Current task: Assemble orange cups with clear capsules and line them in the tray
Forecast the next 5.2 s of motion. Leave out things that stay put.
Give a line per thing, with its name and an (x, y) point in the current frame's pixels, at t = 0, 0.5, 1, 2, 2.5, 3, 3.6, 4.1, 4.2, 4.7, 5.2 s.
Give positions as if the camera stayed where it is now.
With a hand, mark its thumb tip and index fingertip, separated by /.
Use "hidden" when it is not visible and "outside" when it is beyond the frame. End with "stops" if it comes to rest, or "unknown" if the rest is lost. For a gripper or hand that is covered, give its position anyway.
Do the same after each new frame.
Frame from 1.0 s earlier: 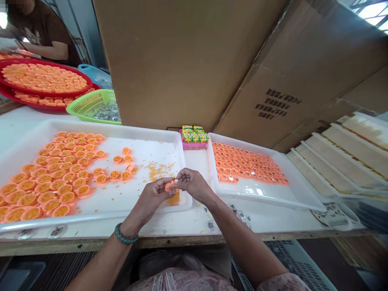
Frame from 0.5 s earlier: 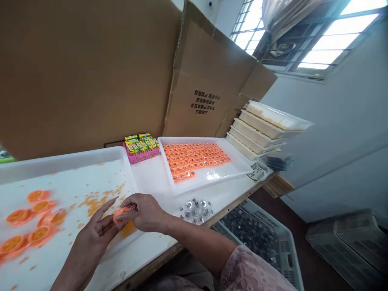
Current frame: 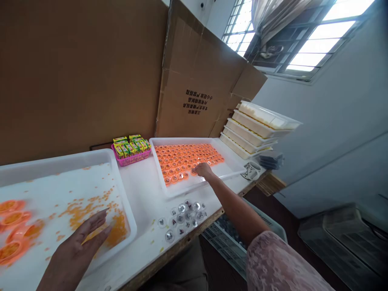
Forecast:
orange cup: (32, 231) (32, 231) (32, 231) (62, 232) hidden hidden (80, 222) (82, 225) (82, 226) (94, 213) (96, 222)
left hand: (110, 225)/(109, 214) (108, 227)/(110, 217) (73, 251)/(89, 235) (18, 256)/(31, 238) (25, 265)/(48, 258) (61, 242)/(72, 243) (68, 239)/(72, 229) (50, 246)/(56, 232) (50, 241)/(60, 231) (61, 230)/(70, 215) (79, 228)/(84, 221)
right hand: (192, 167)/(193, 167) (190, 171)/(192, 171) (56, 209)/(35, 208) (82, 230)/(82, 221) unknown

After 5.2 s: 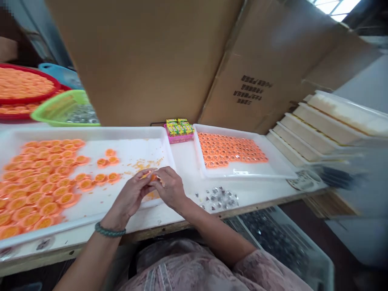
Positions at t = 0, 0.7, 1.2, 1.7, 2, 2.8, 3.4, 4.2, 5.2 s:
clear capsule: hidden hidden (187, 186) (160, 181) (158, 176) (151, 173) (151, 175) (147, 175) (152, 174)
right hand: (152, 182)/(149, 174) (201, 198)/(199, 200) (184, 183)/(184, 184) (160, 185)/(159, 186) (162, 175)/(156, 175) (154, 177)/(153, 165) (152, 179)/(149, 172) (154, 179)/(154, 164) (154, 179)/(153, 173)

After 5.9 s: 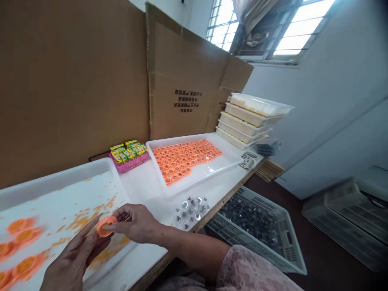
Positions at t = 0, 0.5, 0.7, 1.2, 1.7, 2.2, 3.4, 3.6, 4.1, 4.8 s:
orange cup: (106, 226) (196, 166) hidden hidden hidden hidden hidden hidden hidden hidden
orange cup: (27, 267) (27, 267) (27, 267) (27, 267) (25, 270) (35, 261) (81, 239) (81, 240) (91, 244) (88, 244)
right hand: (102, 231)/(109, 224) (193, 160)/(195, 159) unknown

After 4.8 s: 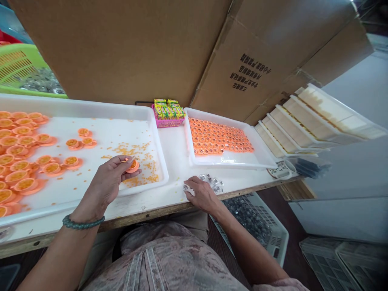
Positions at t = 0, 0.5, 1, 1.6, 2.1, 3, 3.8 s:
orange cup: (132, 166) (128, 164) (128, 164) (115, 164) (125, 163) (120, 166) (117, 165)
clear capsule: (187, 189) (179, 168) (177, 165) (148, 161) (146, 165) (144, 164) (133, 164)
left hand: (136, 159)/(133, 161) (133, 158)/(132, 160) (135, 160)/(136, 157) (135, 164)/(135, 157) (139, 168)/(137, 157) (138, 170)/(134, 160) (136, 165)/(137, 159)
right hand: (188, 190)/(183, 183) (179, 169)/(174, 165) (177, 162)/(179, 158) (149, 160)/(152, 156) (147, 159)/(150, 155) (141, 161)/(143, 159) (141, 166)/(134, 157)

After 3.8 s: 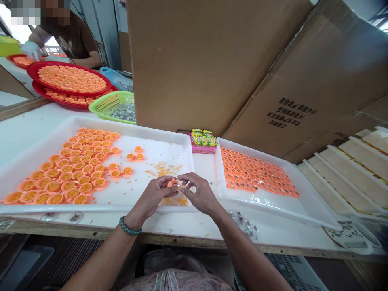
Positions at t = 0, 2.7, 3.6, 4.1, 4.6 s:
orange cup: (173, 184) (268, 188) hidden hidden hidden
orange cup: (139, 157) (139, 157) (139, 157) (141, 161) (154, 168)
clear capsule: (175, 184) (268, 187) hidden hidden hidden
left hand: (178, 185)/(178, 180) (181, 188)/(177, 184) (142, 160)/(142, 154) (141, 162)/(141, 159) (159, 170)/(155, 168)
right hand: (181, 187)/(176, 178) (268, 182)/(270, 187) (207, 194)/(204, 195) (208, 201)/(205, 195) (181, 188)/(178, 176)

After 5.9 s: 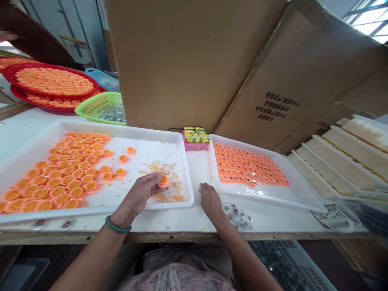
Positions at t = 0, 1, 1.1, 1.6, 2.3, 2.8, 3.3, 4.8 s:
orange cup: (163, 181) (160, 179) (159, 179) (159, 179) (157, 176) (161, 178) (160, 180) (163, 185)
clear capsule: hidden (179, 183) (176, 183) (175, 179) (163, 178) (161, 177) (160, 179) (164, 185)
left hand: (164, 176)/(166, 175) (157, 174)/(159, 169) (156, 174)/(160, 170) (159, 175)/(157, 174) (154, 171)/(157, 172) (156, 175)/(161, 177) (163, 178)/(163, 178) (171, 189)/(165, 174)
right hand: (207, 192)/(201, 188) (183, 179)/(183, 171) (181, 180)/(181, 171) (179, 179)/(178, 168) (162, 175)/(166, 177) (162, 173)/(165, 177) (163, 188)/(159, 173) (168, 183)/(165, 179)

